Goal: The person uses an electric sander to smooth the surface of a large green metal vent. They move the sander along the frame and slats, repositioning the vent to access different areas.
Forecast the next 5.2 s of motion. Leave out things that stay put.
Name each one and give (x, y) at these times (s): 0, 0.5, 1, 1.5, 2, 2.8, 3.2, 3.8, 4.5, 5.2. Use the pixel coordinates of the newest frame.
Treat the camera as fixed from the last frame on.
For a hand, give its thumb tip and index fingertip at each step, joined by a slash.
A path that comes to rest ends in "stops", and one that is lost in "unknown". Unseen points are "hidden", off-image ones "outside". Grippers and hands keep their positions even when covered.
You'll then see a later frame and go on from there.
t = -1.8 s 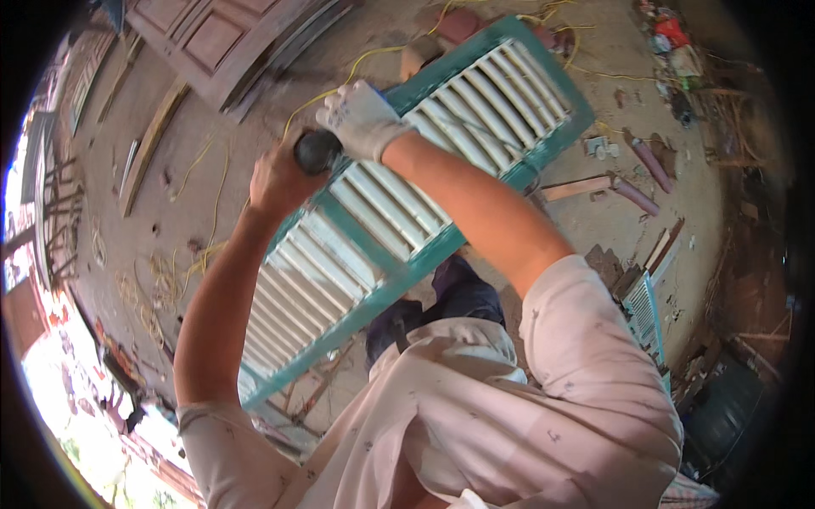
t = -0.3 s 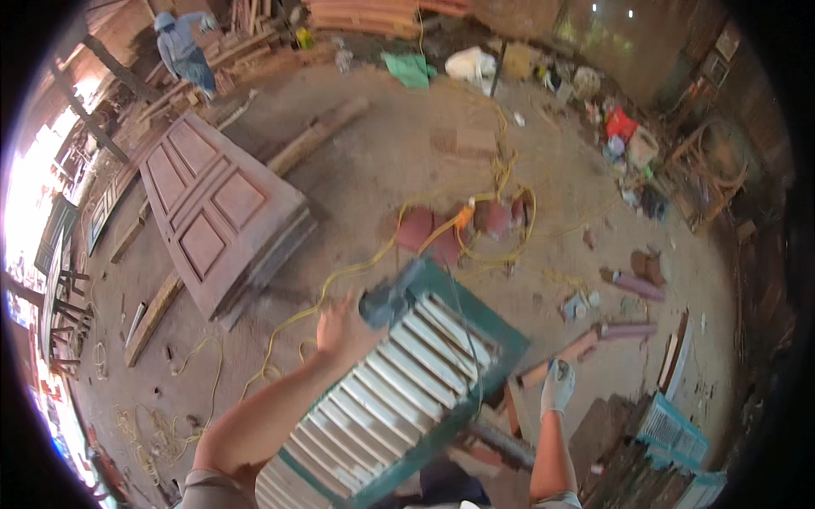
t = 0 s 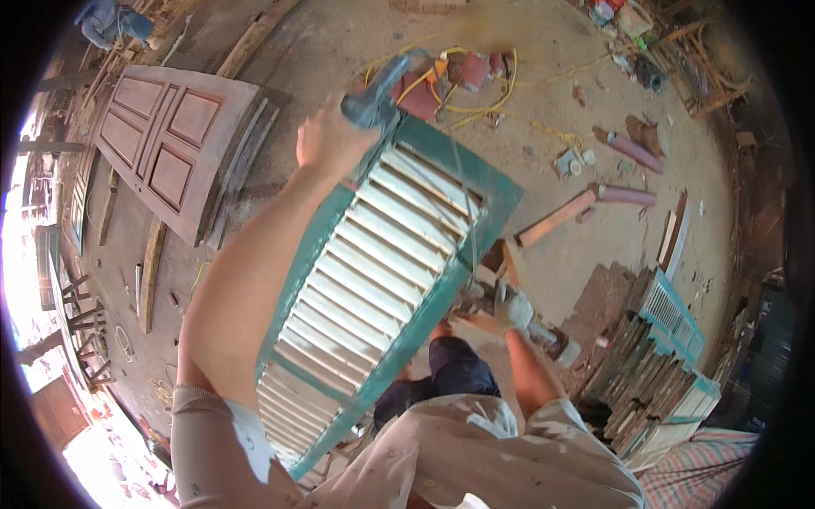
electric sander: (372, 104) (343, 150) (333, 166) (328, 169) (274, 255) (262, 287) (246, 321) (268, 291) (321, 188) (291, 243)
left hand: (376, 131)/(341, 96) (344, 177)/(312, 141) (337, 193)/(302, 159) (334, 196)/(301, 163) (284, 276)/(256, 245) (269, 308)/(244, 282) (255, 340)/(229, 317) (275, 310)/(250, 283) (329, 209)/(296, 171) (295, 265)/(267, 233)
right hand: (501, 285)/(505, 291) (498, 284)/(502, 293) (497, 281)/(503, 290) (497, 281)/(503, 289) (503, 275)/(513, 284) (505, 267)/(516, 275) (508, 265)/(519, 274) (505, 269)/(512, 276) (501, 273)/(507, 281) (499, 276)/(505, 285)

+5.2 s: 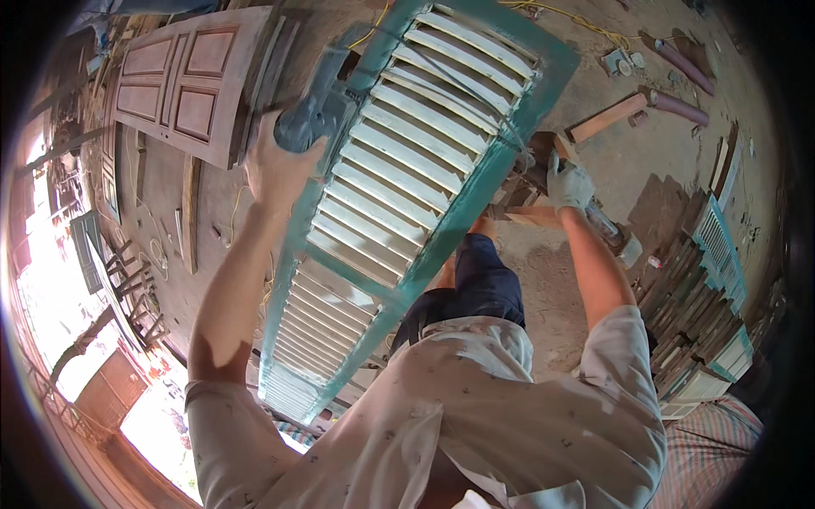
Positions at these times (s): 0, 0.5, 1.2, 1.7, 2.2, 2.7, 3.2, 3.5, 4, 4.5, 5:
electric sander: (313, 117) (365, 4) outside outside (340, 49) (289, 209) (276, 254) (276, 254) (263, 326) (269, 295) (256, 339)
green louvered vent panel: (357, 248) (357, 248) (357, 248) (357, 248) (357, 248) (357, 248) (357, 248) (357, 248) (340, 301) stops
left hand: (319, 140)/(285, 112) (374, 23)/outside outside outside (340, 81)/(317, 52) (297, 222)/(266, 206) (357, 330)/(343, 349) (373, 341)/(391, 326) (352, 356)/(383, 334) stops
right hand: (552, 154)/(560, 167) (548, 156)/(553, 171) (550, 159)/(555, 164) (548, 139)/(548, 141) (404, 28)/outside (306, 214)/(287, 183) (293, 260)/(271, 231) (291, 261)/(267, 233) (276, 329)/(261, 305) (284, 303)/(261, 276) (268, 339)/(257, 317)

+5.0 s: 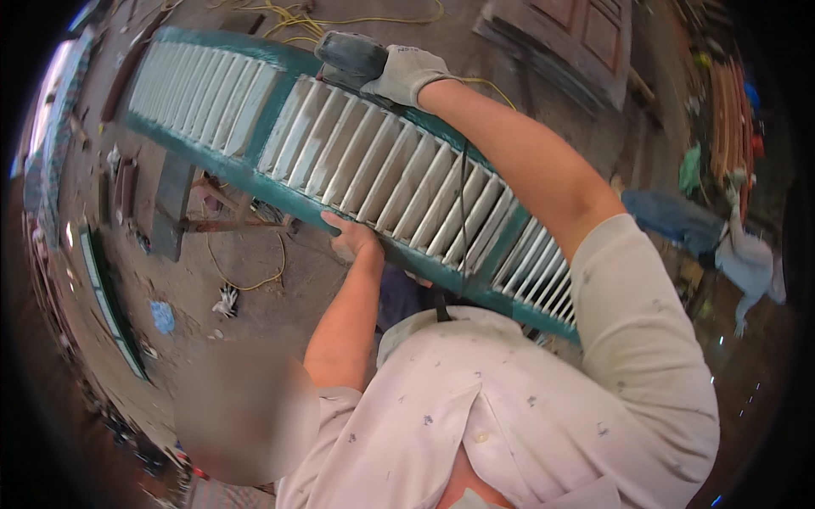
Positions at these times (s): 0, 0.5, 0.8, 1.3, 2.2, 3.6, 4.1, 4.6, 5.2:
electric sander: (353, 57) (454, 116) (400, 80) (382, 81) (413, 88) (426, 120) (330, 76) (361, 89) (371, 92)
green louvered vent panel: (376, 172) (385, 160) (396, 146) (397, 167) (402, 148) (396, 188) stops
left hand: (326, 209)/(353, 228) (332, 214)/(348, 228) (336, 211)/(345, 225) (330, 218)/(350, 230) (311, 188)/(326, 188) (255, 204)/(280, 219) stops
right hand: (369, 89)/(392, 68) (462, 142)/(473, 106) (407, 108)/(416, 74) (393, 113)/(409, 81) (427, 120)/(445, 89) (439, 152)/(453, 110) (346, 104)/(353, 61) (374, 119)/(380, 77) (390, 123)/(395, 85)

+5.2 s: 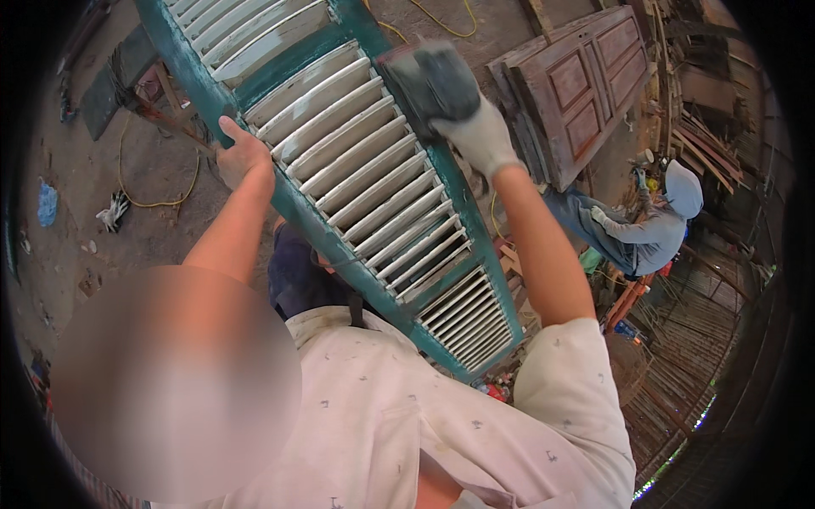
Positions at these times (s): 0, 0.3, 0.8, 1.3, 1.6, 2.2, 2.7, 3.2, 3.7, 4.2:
electric sander: (433, 84) (455, 125) (394, 26) (386, 5) (402, 24) (418, 45) (425, 50) (470, 139) (494, 220) (499, 238)
green louvered vent panel: (350, 165) (352, 161) (352, 184) stops
left hand: (226, 118)/(232, 147) (224, 119)/(217, 143) outside outside outside outside outside/(425, 1) (487, 100)/(477, 96) (480, 228)/(505, 196) (484, 240)/(509, 213)
right hand: (434, 125)/(454, 93) (457, 164)/(478, 136) (396, 41)/(410, 32) (390, 25)/(403, 14) (407, 37)/(418, 28) (423, 59)/(429, 47) (432, 65)/(438, 54) (469, 156)/(478, 135) (494, 230)/(502, 211) (497, 243)/(506, 226)

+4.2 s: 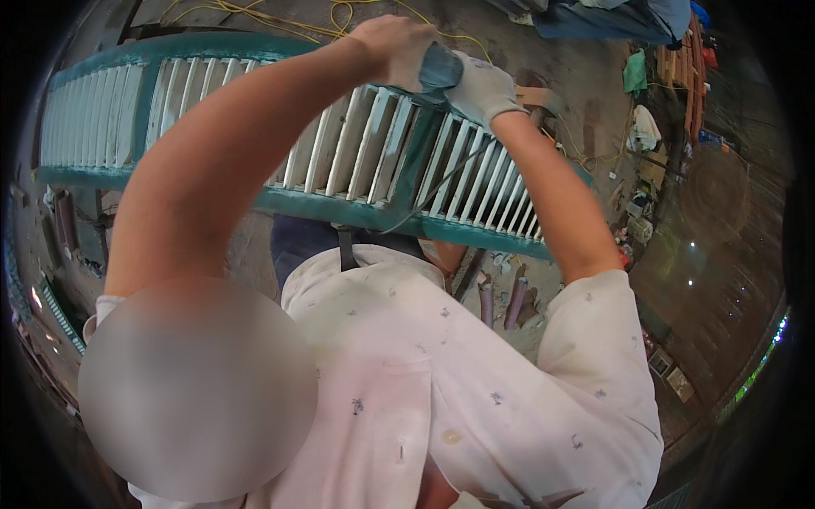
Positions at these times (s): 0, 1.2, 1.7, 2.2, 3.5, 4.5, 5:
electric sander: (437, 70) (288, 32) (353, 50) (405, 56) (209, 29) (242, 31) (168, 26)
left hand: (409, 83)/(418, 38) (278, 54)/(281, 4) (340, 69)/(342, 26) (378, 69)/(388, 37) (146, 143)/(118, 146) (154, 137)/(126, 146) (143, 149)/(118, 147)
right hand: (442, 78)/(444, 55) (319, 35)/(328, 26) (367, 55)/(371, 42) (389, 87)/(399, 28) (210, 50)/(223, 3) (253, 65)/(256, 21) (175, 58)/(178, 24)

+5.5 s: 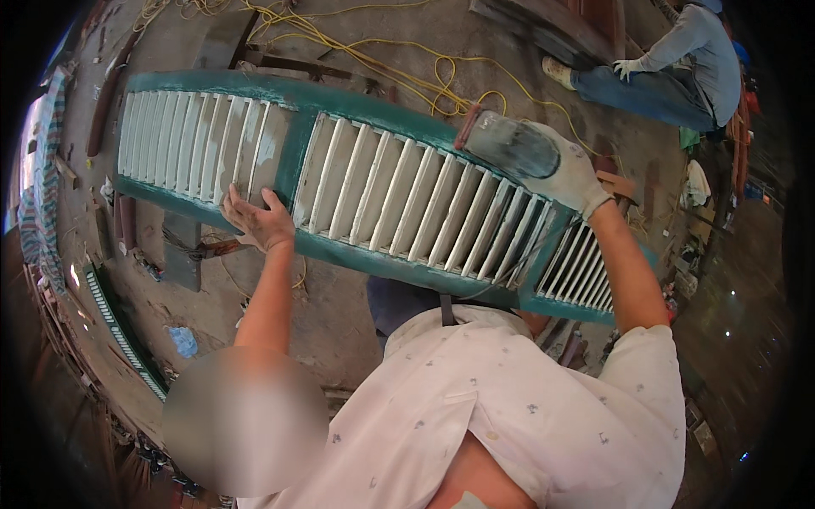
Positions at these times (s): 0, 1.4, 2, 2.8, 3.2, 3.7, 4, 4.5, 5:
electric sander: (509, 145) (586, 306) (562, 267) (583, 242) (531, 336) (483, 323) (430, 303) (321, 271) (214, 238)
green louvered vent panel: (401, 197) (424, 218) (429, 198) stops
left hand: (266, 189)/(232, 184) (508, 183)/(490, 143) (497, 194)/(493, 163) (611, 239)/(599, 206) (551, 330)/(535, 314) (486, 307)/(469, 304) (421, 279)/(410, 278) (300, 244)/(303, 247) (197, 211)/(211, 215)
right hand: (521, 175)/(522, 125) (582, 327)/(597, 310) (546, 293)/(579, 273) (570, 249)/(588, 235) (519, 347)/(543, 325) (480, 343)/(492, 302) (428, 326)/(438, 278) (322, 297)/(332, 246) (223, 268)/(228, 226)

